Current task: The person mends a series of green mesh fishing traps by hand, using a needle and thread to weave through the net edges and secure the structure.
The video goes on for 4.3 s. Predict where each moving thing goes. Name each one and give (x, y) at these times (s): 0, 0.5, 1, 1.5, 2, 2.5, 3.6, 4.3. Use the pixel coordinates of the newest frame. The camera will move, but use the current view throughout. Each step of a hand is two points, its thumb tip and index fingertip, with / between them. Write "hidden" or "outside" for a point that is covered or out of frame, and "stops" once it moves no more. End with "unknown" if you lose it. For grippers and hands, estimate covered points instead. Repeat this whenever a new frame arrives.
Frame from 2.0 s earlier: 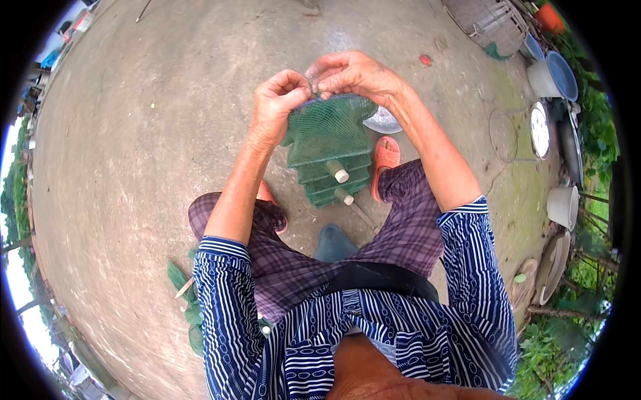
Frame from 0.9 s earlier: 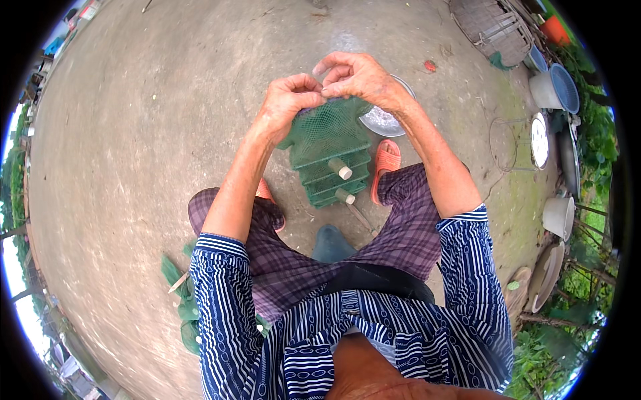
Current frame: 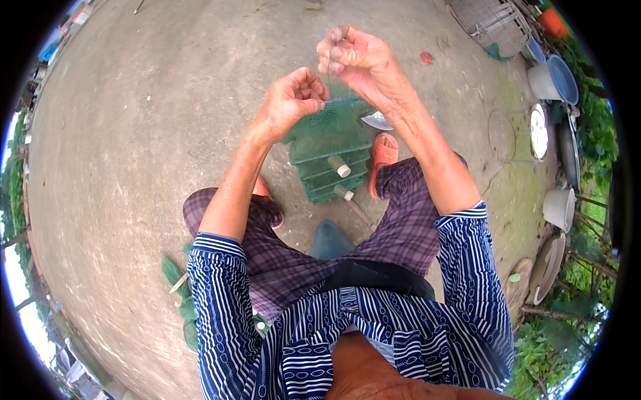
green mesh fishing trap: (330, 143) (337, 148) (333, 134) (330, 132) (330, 131) (322, 127) (311, 130) (310, 127)
thin needle with thread: (330, 60) (336, 55) (370, 43) (392, 22) (380, 21) (348, 51) hidden hidden
left hand: (320, 105)/(321, 89) (328, 118)/(330, 104) (306, 106)/(305, 97) (308, 101)/(306, 89) (308, 100)/(308, 92) (299, 90)/(297, 80) (302, 79)/(300, 69) (295, 80)/(291, 70)
right hand: (337, 51)/(333, 40) (337, 43)/(338, 37) (385, 33)/(373, 19) (401, 20)/(395, 5) (390, 19)/(386, 10) (357, 47)/(350, 41) (314, 70)/(313, 58) (312, 79)/(316, 73)

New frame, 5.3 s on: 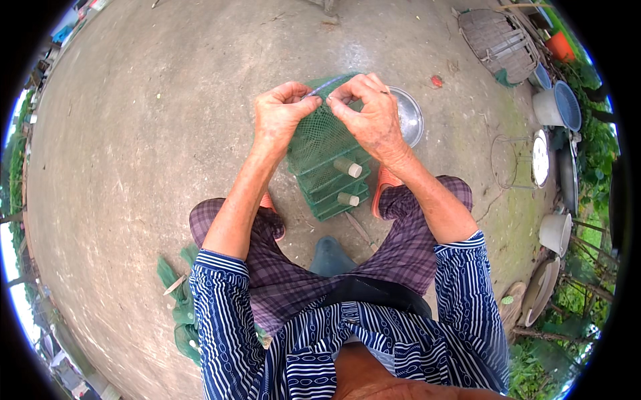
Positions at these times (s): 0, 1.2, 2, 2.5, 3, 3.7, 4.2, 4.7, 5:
left hand: (316, 101)/(314, 93) (319, 105)/(317, 101) (320, 104)/(317, 100) (320, 107)/(316, 102) (322, 106)/(321, 102) (323, 107)/(320, 104) (321, 107)/(316, 105) (333, 117)/(329, 112) (335, 116)/(330, 110)

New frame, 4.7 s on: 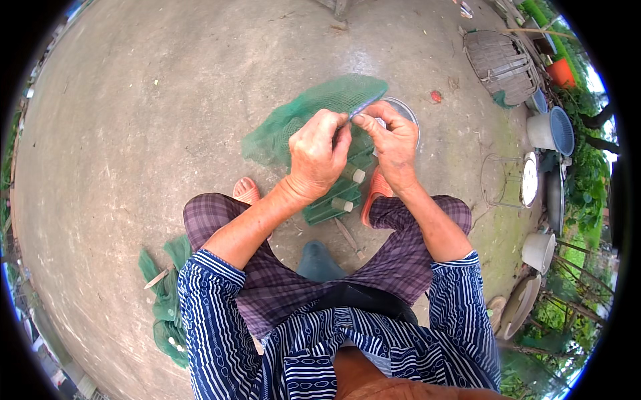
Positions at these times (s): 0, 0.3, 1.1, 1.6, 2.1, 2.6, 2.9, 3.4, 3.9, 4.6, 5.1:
green mesh fishing trap: (325, 148) (326, 148) (330, 158) (331, 162) (328, 164) (331, 163) (331, 164) (329, 166) (330, 165) (331, 168) (335, 163)
left hand: (345, 124)/(342, 119) (347, 124)/(343, 117) (340, 117)/(336, 110) (339, 113)/(339, 114) (337, 117)/(337, 117) (337, 114)/(339, 116) (338, 116)/(338, 107) (341, 119)/(344, 116) (343, 117)/(343, 119) (335, 111)/(336, 111) (345, 126)/(347, 110)
right hand: (358, 119)/(359, 119) (359, 115)/(360, 117) (350, 118)/(352, 120) (355, 116)/(355, 119) (351, 122)/(353, 121) (353, 117)/(354, 111) (357, 118)/(354, 108) (356, 119)/(353, 110) (355, 121)/(353, 111) (351, 122)/(350, 113) (359, 100)/(358, 96)

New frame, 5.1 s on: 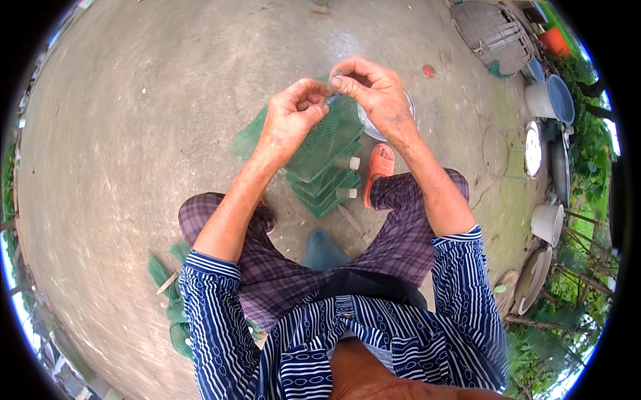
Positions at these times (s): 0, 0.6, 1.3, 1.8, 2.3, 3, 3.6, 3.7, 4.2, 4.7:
green mesh fishing trap: (320, 148) (321, 144) (318, 142) (311, 143) (310, 137) (294, 206) (310, 211) stops
left hand: (327, 108)/(328, 92) (309, 91)/(310, 90) (301, 85)/(299, 85) (301, 84)/(299, 83) (310, 76)/(309, 73) (268, 165)/(269, 159) (276, 156)/(276, 153) (279, 156)/(278, 153) (278, 158)/(283, 151) (279, 163)/(276, 153)
right hand: (336, 80)/(336, 77) (348, 76)/(342, 81) (331, 77)/(326, 76) (328, 79)/(329, 77) (329, 69)/(330, 66) (284, 147)/(284, 142) (292, 170)/(294, 165) (293, 169)/(296, 166) stops

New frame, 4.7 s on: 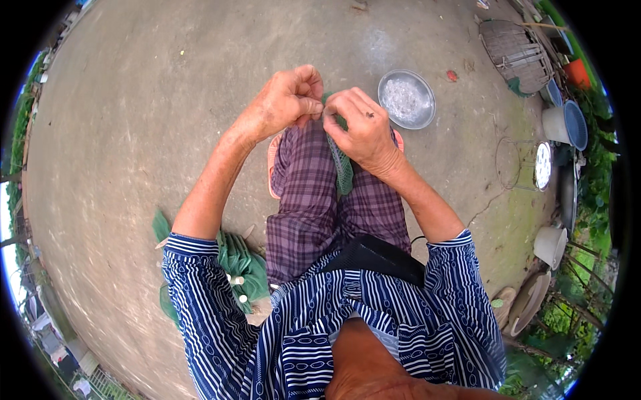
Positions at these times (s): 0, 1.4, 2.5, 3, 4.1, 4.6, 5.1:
green mesh fishing trap: (342, 155) (344, 148) (339, 140) (342, 144) stops
thin needle with thread: hidden hidden (354, 132) (336, 108) (326, 116) hidden hidden
left hand: (316, 107)/(315, 99) (325, 108)/(329, 101) (310, 115)/(312, 110) (319, 112)/(321, 107) (316, 118)/(315, 112) (326, 121)/(322, 118) (321, 120)/(316, 118)
right hand: (331, 115)/(335, 110) (355, 112)/(352, 95) (360, 132)/(352, 130) (347, 105)/(340, 106) (335, 110)/(329, 114) stops

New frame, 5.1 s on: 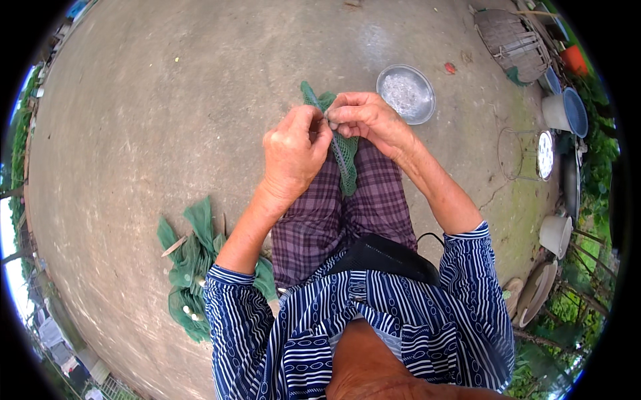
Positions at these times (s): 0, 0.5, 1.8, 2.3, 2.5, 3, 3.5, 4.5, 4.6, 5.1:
left hand: (322, 121)/(317, 119) (317, 120)/(318, 117) (332, 128)/(329, 123) (334, 127)/(327, 115) (336, 124)/(330, 109) (324, 117)/(325, 108) (328, 110)/(330, 102) (318, 121)/(317, 113) (318, 121)/(317, 114) (319, 128)/(315, 123)
right hand: (334, 111)/(332, 116) (338, 110)/(334, 115) (341, 113)/(338, 113) (343, 117)/(340, 113) (347, 117)/(342, 112) (337, 117)/(337, 110) (341, 114)/(342, 107) (336, 120)/(344, 116) stops

